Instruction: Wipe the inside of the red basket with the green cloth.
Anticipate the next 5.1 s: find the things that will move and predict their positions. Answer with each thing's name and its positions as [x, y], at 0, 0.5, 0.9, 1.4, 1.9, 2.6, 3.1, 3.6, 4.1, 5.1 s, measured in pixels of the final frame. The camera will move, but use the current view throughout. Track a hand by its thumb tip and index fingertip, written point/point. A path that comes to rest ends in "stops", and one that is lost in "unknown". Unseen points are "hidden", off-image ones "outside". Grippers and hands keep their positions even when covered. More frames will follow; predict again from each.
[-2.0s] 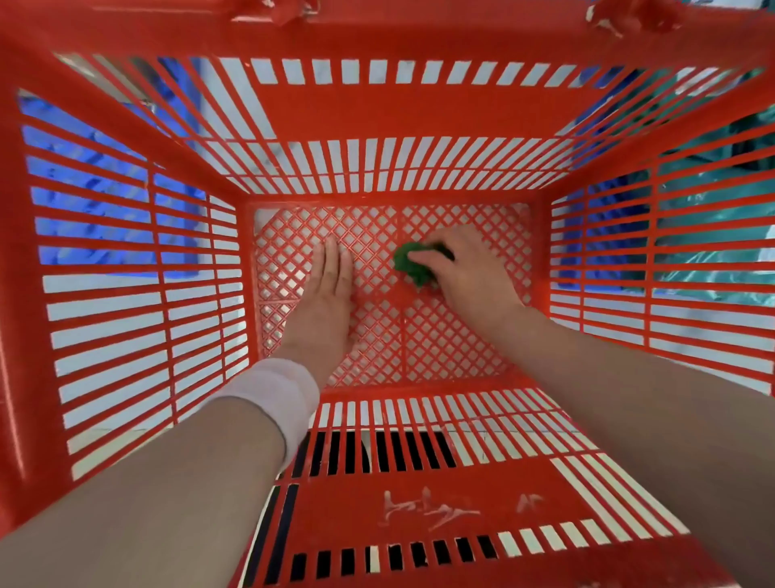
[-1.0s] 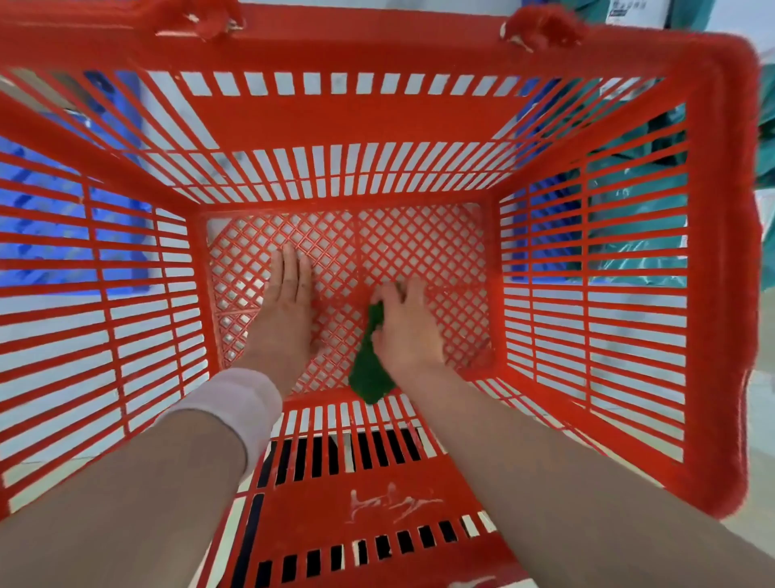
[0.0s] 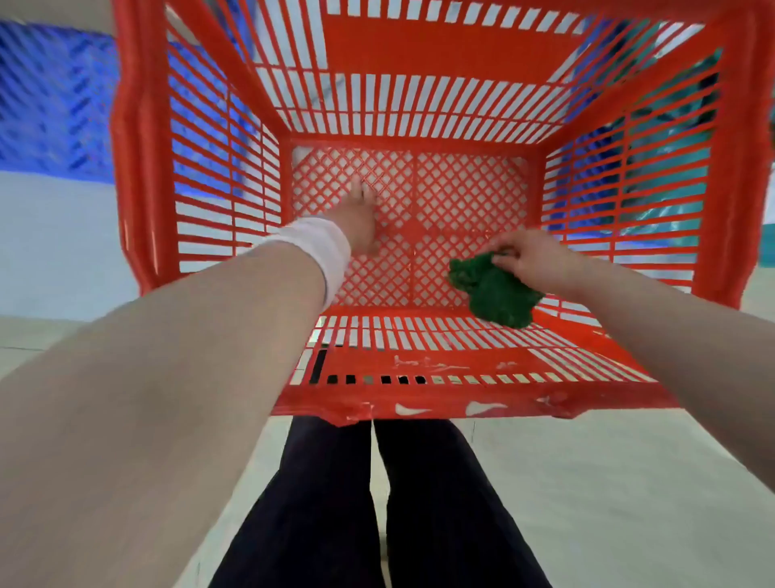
red plastic basket: [418, 212] [418, 212] [431, 212] [429, 216] [434, 222] [436, 229] [433, 241] [445, 251] [437, 223] [412, 186]
green cloth: [495, 290] [462, 420] [378, 414] [378, 416] [398, 378] [549, 398] [505, 397] [560, 322] [529, 386] [419, 372]
left hand: [376, 246]/[370, 187] [322, 427]/[301, 364] [314, 417]/[294, 385] [319, 409]/[295, 379] [317, 402]/[301, 371] [315, 394]/[297, 369] [315, 391]/[290, 365] [304, 405]/[276, 339] [322, 372]/[354, 366] [344, 382]/[358, 364]
right hand: [493, 257]/[478, 253] [447, 346]/[415, 344] [394, 419]/[397, 361] [390, 398]/[398, 343] [420, 412]/[424, 359] [560, 385]/[545, 362] [497, 394]/[513, 368] [571, 294]/[553, 274] [531, 346]/[531, 331] [400, 366]/[374, 347]

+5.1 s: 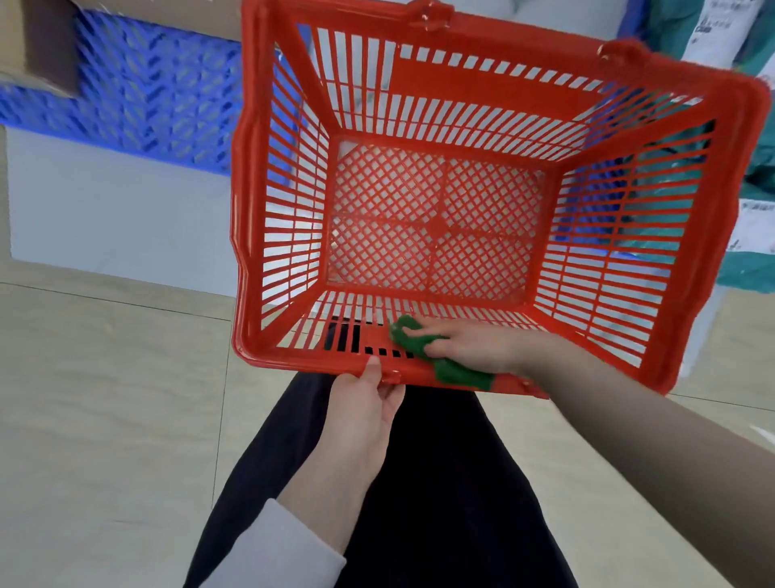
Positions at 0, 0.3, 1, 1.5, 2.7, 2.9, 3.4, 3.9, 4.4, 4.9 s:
red plastic basket: [451, 212] [453, 211] [450, 216] [441, 220] [442, 214] [442, 213] [437, 217] [428, 215] stops
green cloth: [436, 353] [438, 346] [426, 351] [427, 351] [426, 318] [449, 317] [418, 339] [401, 320] [360, 298] [356, 294]
left hand: [380, 356]/[392, 343] [380, 359]/[391, 347] [401, 375]/[398, 335] [402, 392]/[405, 341] [389, 357]/[390, 341] [389, 357]/[389, 340] [393, 359]/[397, 345] stops
right hand: [422, 347]/[400, 329] [415, 336]/[393, 320] [410, 345]/[369, 343] [413, 345]/[373, 344] [411, 310]/[397, 292] [436, 308]/[425, 290] [406, 343]/[368, 330] [392, 321]/[363, 313] [361, 296]/[340, 287] [362, 287]/[345, 286]

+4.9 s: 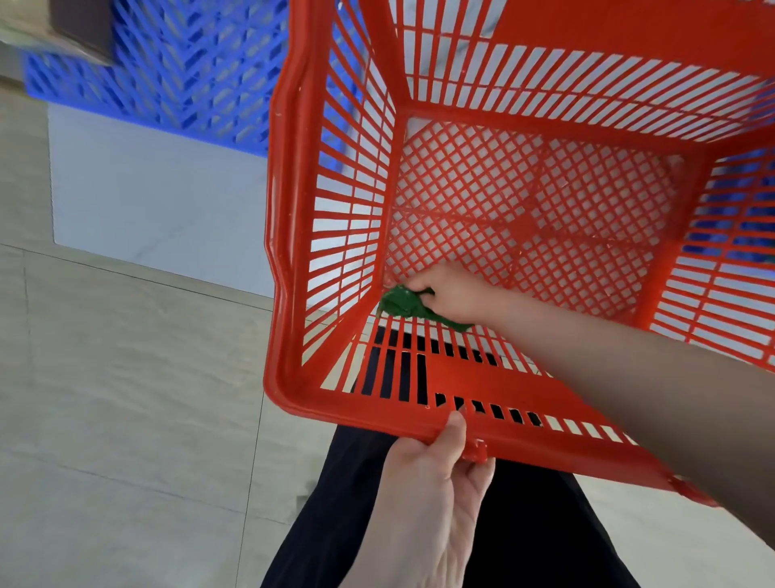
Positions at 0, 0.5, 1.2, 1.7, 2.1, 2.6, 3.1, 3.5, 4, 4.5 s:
red plastic basket: [536, 218] [564, 220] [582, 230] [579, 228] [577, 231] [570, 233] [562, 232] [561, 235] [559, 240] [562, 244]
green cloth: [412, 306] [567, 321] [569, 335] [633, 375] [599, 384] [514, 341] [447, 318] [466, 397] [450, 375] [436, 363]
left hand: [475, 420]/[485, 407] [473, 423]/[476, 402] [473, 424]/[459, 386] [470, 420]/[461, 390] [471, 420]/[465, 392] [471, 422]/[471, 396] [476, 426]/[489, 402] [477, 425]/[497, 401] [476, 423]/[486, 395] [486, 415]/[493, 382]
right hand: [420, 299]/[399, 295] [553, 315]/[523, 300] [573, 329]/[542, 314] [604, 353]/[575, 351] [574, 370]/[541, 370] [517, 336]/[479, 321] [454, 313]/[421, 298] [458, 388]/[407, 391] [456, 358]/[406, 362] [442, 339]/[401, 352]

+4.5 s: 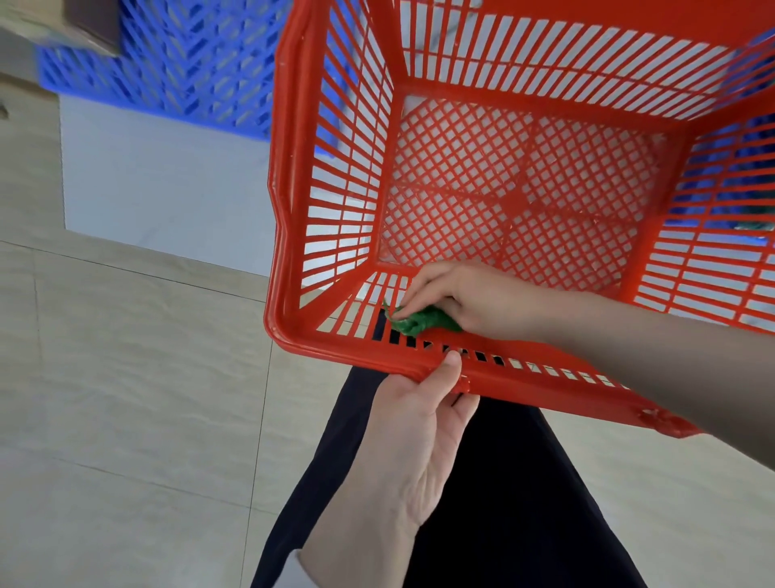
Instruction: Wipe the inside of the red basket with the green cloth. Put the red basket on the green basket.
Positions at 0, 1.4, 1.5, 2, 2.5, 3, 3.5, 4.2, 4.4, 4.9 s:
red plastic basket: [530, 190] [522, 188] [522, 186] [521, 192] [537, 189] [583, 189] [637, 195] [695, 227] [694, 228] [629, 224]
green cloth: [424, 321] [416, 285] [437, 294] [425, 299] [436, 305] [518, 325] [535, 344] outside outside outside
left hand: [467, 355]/[472, 323] [475, 364]/[477, 333] [475, 365]/[477, 336] [473, 365]/[478, 344] [471, 362]/[473, 333] [465, 361]/[448, 318] [463, 355]/[452, 312] [382, 309]/[300, 298] [329, 227]/[220, 204] [282, 133]/[278, 149]
right hand: [429, 298]/[391, 312] [417, 273]/[389, 264] [421, 281]/[393, 278] [409, 286]/[388, 279] [432, 300]/[409, 289] [525, 320]/[500, 305] [534, 337]/[504, 320] outside outside outside

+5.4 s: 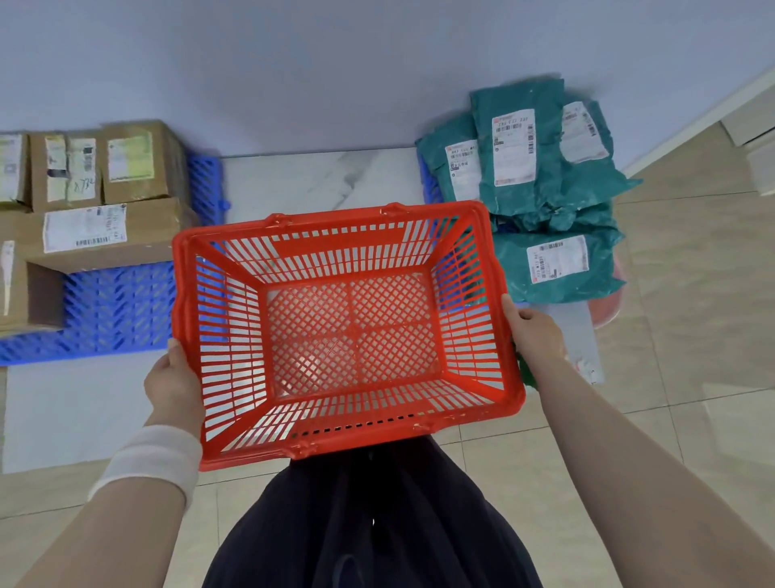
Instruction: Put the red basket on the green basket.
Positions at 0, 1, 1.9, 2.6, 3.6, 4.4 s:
red plastic basket: [351, 331] [218, 501] hidden hidden outside outside
green cloth: [527, 371] [439, 452] outside hidden outside outside
left hand: [173, 339]/[197, 359] outside unknown
right hand: [505, 291]/[501, 326] [381, 379]/[401, 406] outside unknown

